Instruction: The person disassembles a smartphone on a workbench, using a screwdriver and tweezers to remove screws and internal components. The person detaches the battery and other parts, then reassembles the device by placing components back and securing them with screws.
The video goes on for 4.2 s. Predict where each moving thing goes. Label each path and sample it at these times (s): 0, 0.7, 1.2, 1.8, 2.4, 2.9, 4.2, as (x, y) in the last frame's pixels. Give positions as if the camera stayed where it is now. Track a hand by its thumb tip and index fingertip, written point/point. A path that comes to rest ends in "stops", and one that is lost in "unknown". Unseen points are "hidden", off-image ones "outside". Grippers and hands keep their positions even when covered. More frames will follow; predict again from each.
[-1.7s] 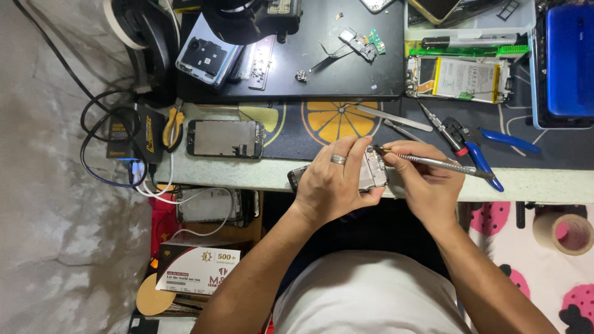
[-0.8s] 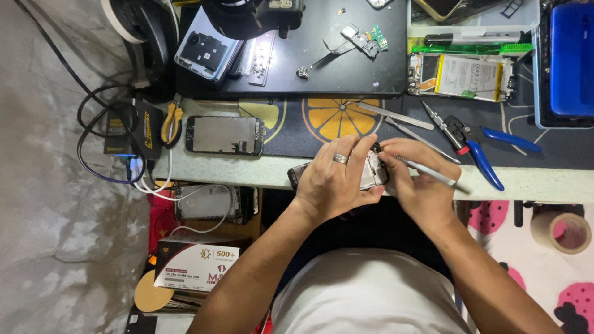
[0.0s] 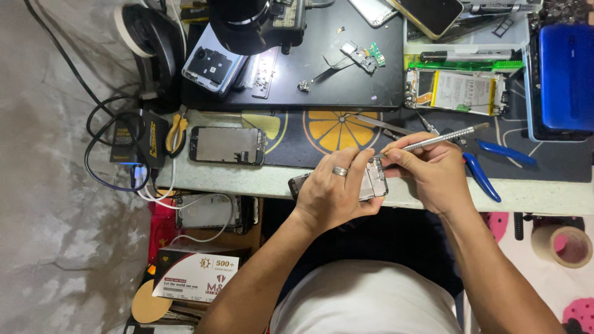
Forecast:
silver metal precision knife: (434, 140) (432, 137) (430, 159) (436, 167) (400, 191) (434, 152) (417, 146)
right hand: (394, 152)/(392, 147) (395, 149)/(393, 144) (393, 161)/(395, 155) (391, 164)/(394, 158) (377, 169)/(381, 164) (388, 155)/(389, 151) (380, 151)/(378, 148)

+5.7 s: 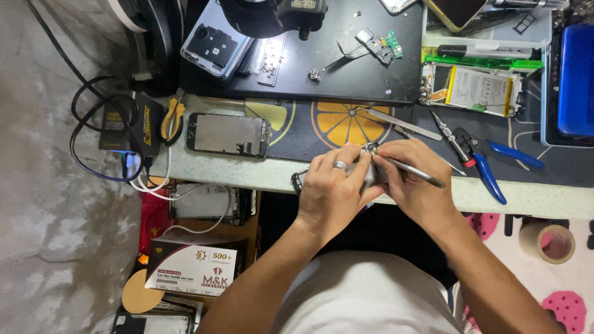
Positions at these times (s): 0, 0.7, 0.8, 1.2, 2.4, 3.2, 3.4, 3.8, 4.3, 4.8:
opened smartphone frame: (339, 172) (341, 170) (341, 169) (340, 168) (351, 171) stops
silver metal precision knife: (408, 168) (385, 196) (381, 202) (384, 199) (458, 190) (404, 144) (405, 145) (404, 139) stops
left hand: (379, 191)/(367, 153) (369, 189)/(365, 151) (363, 194)/(364, 153) (359, 196)/(362, 155) (378, 140)/(376, 134) (371, 122)/(370, 119) (376, 120)/(374, 117) (387, 131)/(387, 130) (392, 148)/(389, 145) (392, 164)/(394, 147)
right hand: (380, 157)/(383, 151) (374, 170)/(374, 159) (372, 174)/(373, 160) (370, 168)/(376, 162) (412, 158)/(418, 150) (396, 150)/(399, 140) (392, 150)/(395, 138) (393, 137)/(398, 126) (400, 145)/(401, 141) (404, 159)/(409, 158)

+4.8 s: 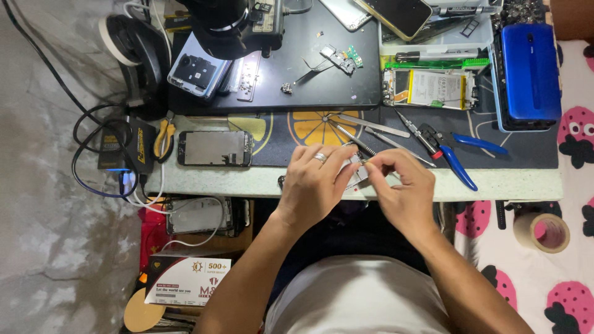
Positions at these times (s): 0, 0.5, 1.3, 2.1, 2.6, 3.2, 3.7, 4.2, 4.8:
opened smartphone frame: (328, 174) (328, 170) (316, 160) (317, 160) (318, 159) (315, 161) (316, 162) (313, 159) (336, 162)
left hand: (356, 166)/(354, 150) (344, 186)/(341, 148) (341, 186)/(336, 143) (342, 185)/(337, 144) (344, 184)/(339, 144) (340, 187)/(333, 146) (341, 187)/(329, 144) (263, 156)/(266, 140) (289, 160)/(296, 137)
right hand: (371, 162)/(376, 161) (392, 160)/(398, 160) (380, 170)/(383, 164) (500, 80)/(502, 81) (536, 26)/(535, 25) (523, 13)/(519, 15) (369, 159)/(367, 148) (351, 180)/(357, 155) (365, 194)/(378, 167)

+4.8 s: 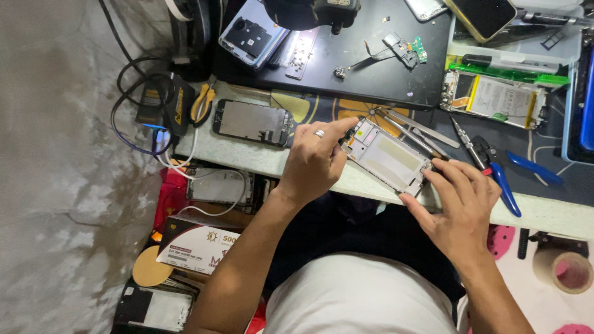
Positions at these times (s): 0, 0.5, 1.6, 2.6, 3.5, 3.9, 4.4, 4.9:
opened smartphone frame: (386, 158) (392, 153) (394, 149) (385, 150) (382, 123) (379, 144) (382, 146) (390, 142)
left hand: (337, 145)/(352, 122) (331, 138)/(342, 129) (357, 144)/(353, 138) (354, 115)/(361, 97) (373, 115)/(374, 86) (373, 119)/(378, 90) (354, 111)/(364, 84) (359, 110)/(367, 96)
right hand: (405, 197)/(428, 172) (440, 184)/(445, 182) (460, 160)/(462, 153) (403, 193)/(413, 181) (385, 153)/(400, 146) (373, 191)/(389, 176) (380, 197)/(389, 181) (377, 197)/(382, 181)

